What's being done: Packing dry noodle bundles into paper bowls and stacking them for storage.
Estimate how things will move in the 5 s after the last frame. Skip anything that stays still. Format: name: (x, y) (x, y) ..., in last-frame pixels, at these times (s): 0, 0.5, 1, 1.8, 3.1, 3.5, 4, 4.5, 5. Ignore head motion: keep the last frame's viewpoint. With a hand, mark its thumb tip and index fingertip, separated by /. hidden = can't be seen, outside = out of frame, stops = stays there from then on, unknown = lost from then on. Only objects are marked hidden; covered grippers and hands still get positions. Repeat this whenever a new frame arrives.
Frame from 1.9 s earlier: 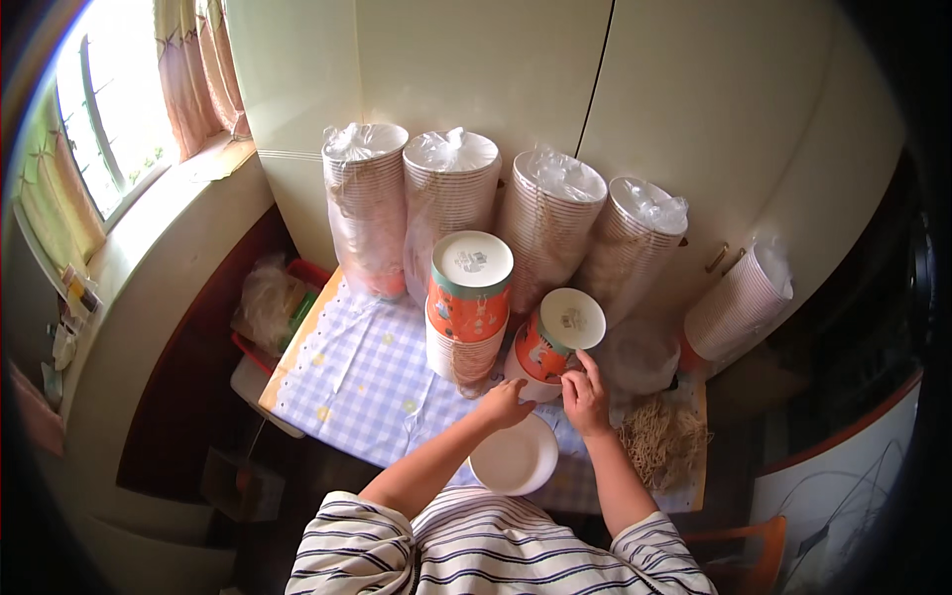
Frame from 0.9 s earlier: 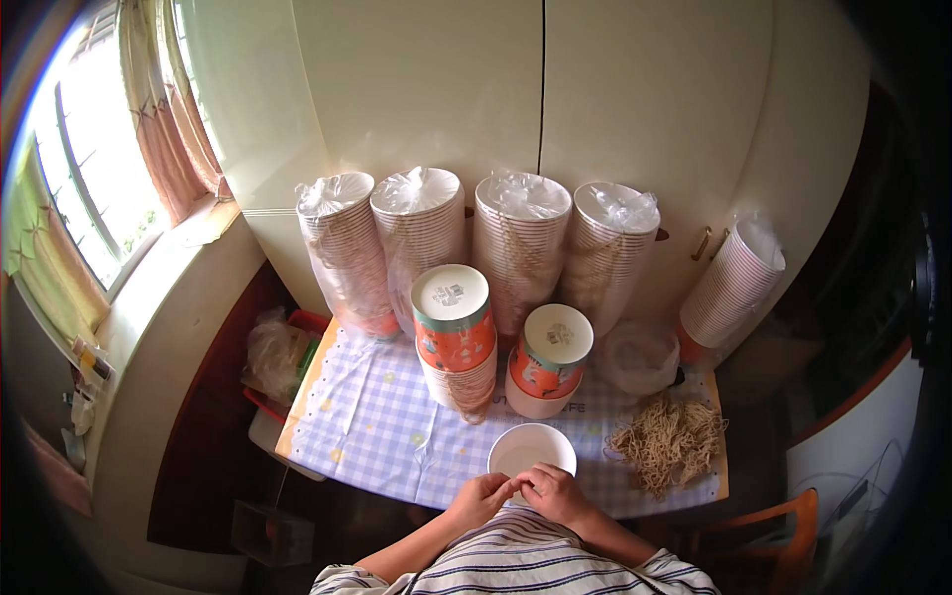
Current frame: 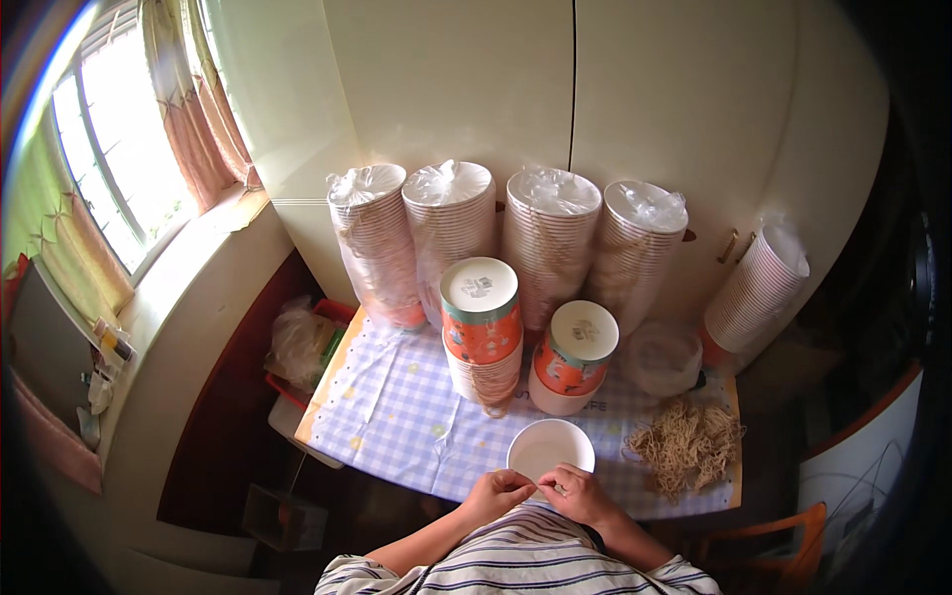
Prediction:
orange paper bowl with white interior: (550, 454) (550, 454) (549, 452) (547, 456) (547, 468) (549, 464) (556, 466) (559, 437) (559, 435)
short beige string: (537, 485) (541, 486) (541, 482) (562, 468) (519, 441) (517, 438) (519, 483) (534, 478) (534, 477)
left hand: (531, 487)/(533, 487) (535, 488)/(535, 488) (534, 485)/(535, 484) (511, 471)/(513, 469) (504, 441)/(506, 438) (505, 444)/(508, 441) (491, 472)/(498, 477) (511, 479)/(519, 483) (527, 488)/(534, 490)
right hand: (543, 486)/(545, 482) (545, 489)/(547, 485) (544, 486)/(547, 482) (550, 471)/(552, 470) (524, 441)/(526, 442) (520, 441)/(521, 440) (524, 489)/(519, 487) (529, 497)/(530, 490) (521, 508)/(519, 507)

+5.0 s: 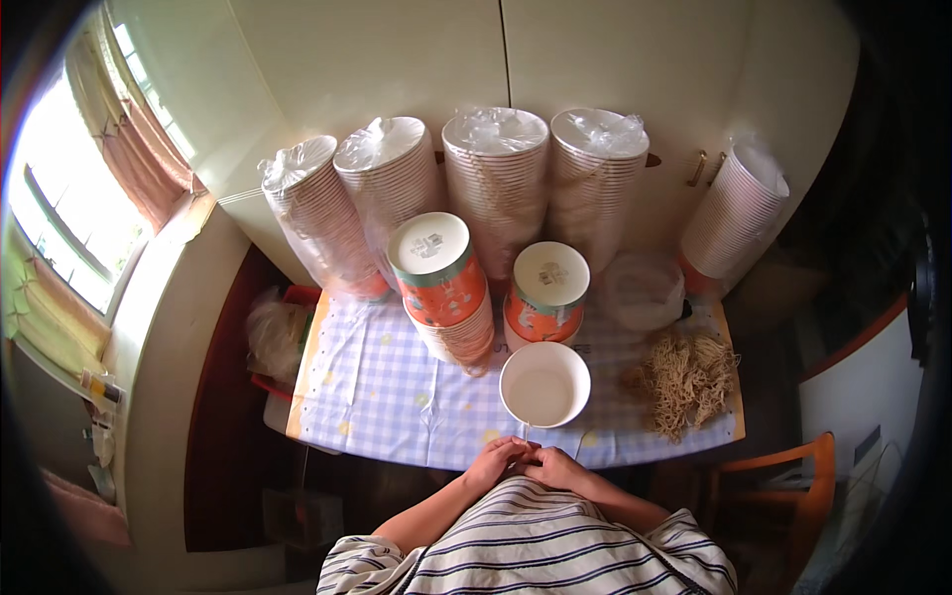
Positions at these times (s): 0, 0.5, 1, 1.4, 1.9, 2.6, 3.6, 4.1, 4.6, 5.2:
orange paper bowl with white interior: (544, 385) (543, 384) (544, 386) (543, 385) (540, 388) (522, 384) stops
left hand: (520, 447)/(528, 448) (521, 446)/(525, 450) (524, 456)/(526, 453) (522, 454)/(517, 446) (519, 451)/(526, 434) (525, 435)/(524, 439) (520, 435)/(518, 441) (515, 442)/(514, 434) (514, 442)/(513, 436) (508, 442)/(507, 443)
right hand: (518, 468)/(516, 467) (525, 443)/(533, 443) (528, 447)/(532, 446) (533, 446)/(534, 444) (529, 450)/(530, 450) (532, 434)/(534, 431) (527, 432)/(523, 430) stops

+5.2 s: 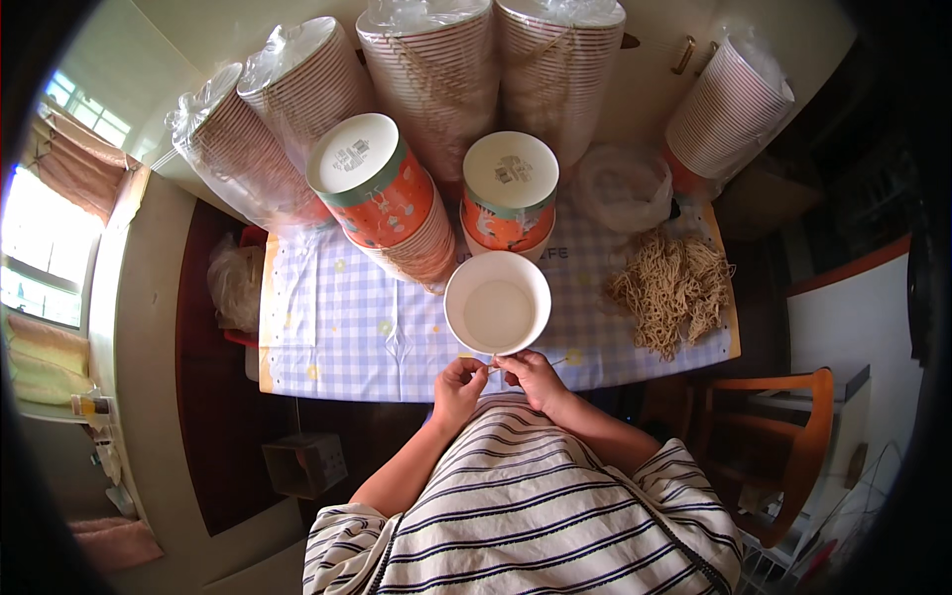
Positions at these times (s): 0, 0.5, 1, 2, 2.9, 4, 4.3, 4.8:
left hand: (485, 368)/(484, 369) (487, 367)/(485, 361) (487, 366)/(486, 366) (483, 368)/(485, 367) (486, 375)/(488, 376) (496, 396)/(493, 392) (500, 394)/(496, 390) (499, 351)/(504, 338)

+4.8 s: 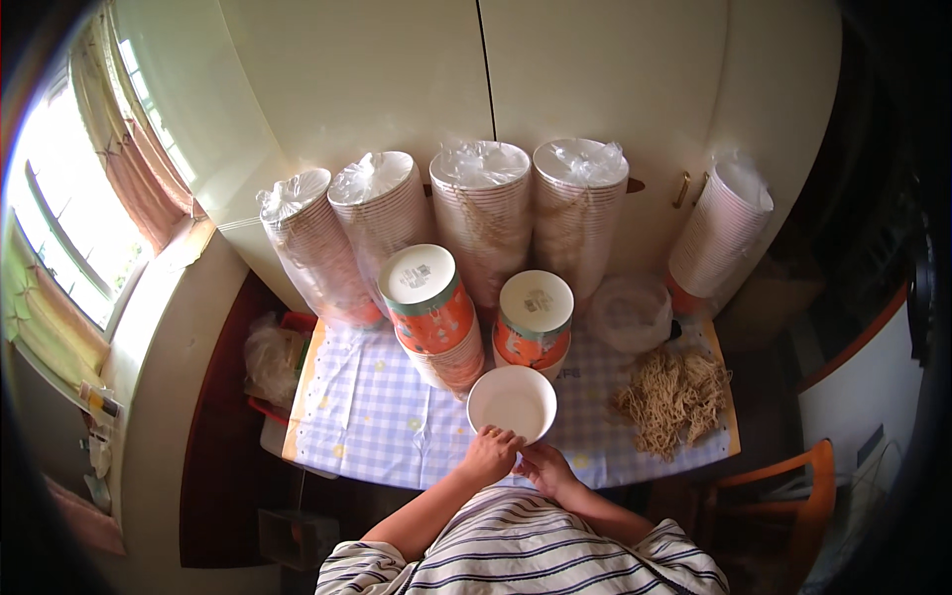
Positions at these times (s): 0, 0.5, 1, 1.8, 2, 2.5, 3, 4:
orange paper bowl with white interior: (512, 405) (527, 441) (517, 443) stops
left hand: (514, 449)/(520, 438) (519, 447)/(523, 437) (507, 449)/(512, 446) (497, 450)/(498, 431) stops

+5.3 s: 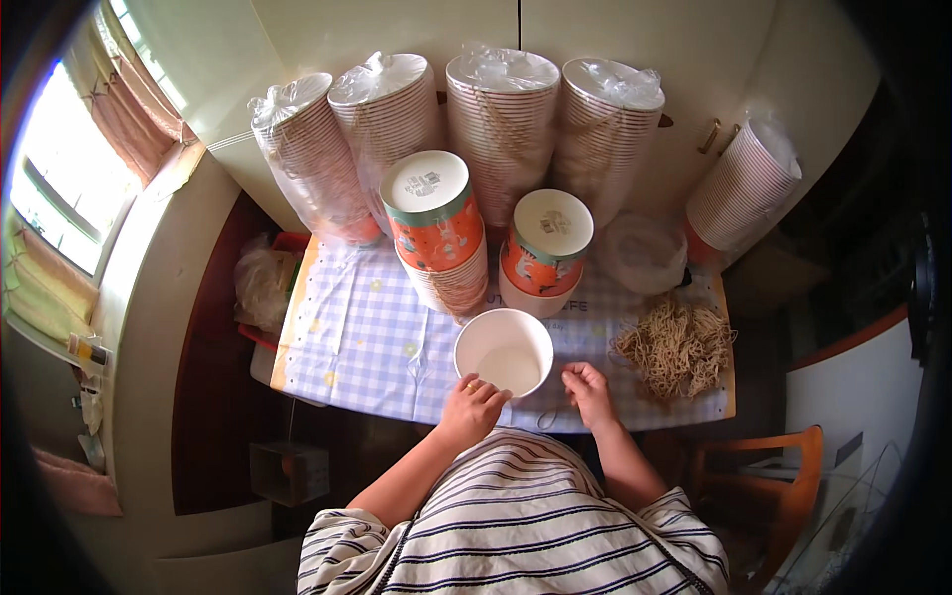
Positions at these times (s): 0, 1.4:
left hand: (500, 403)/(508, 396) (503, 416)/(511, 435)
right hand: (565, 373)/(564, 373) (560, 394)/(571, 371)

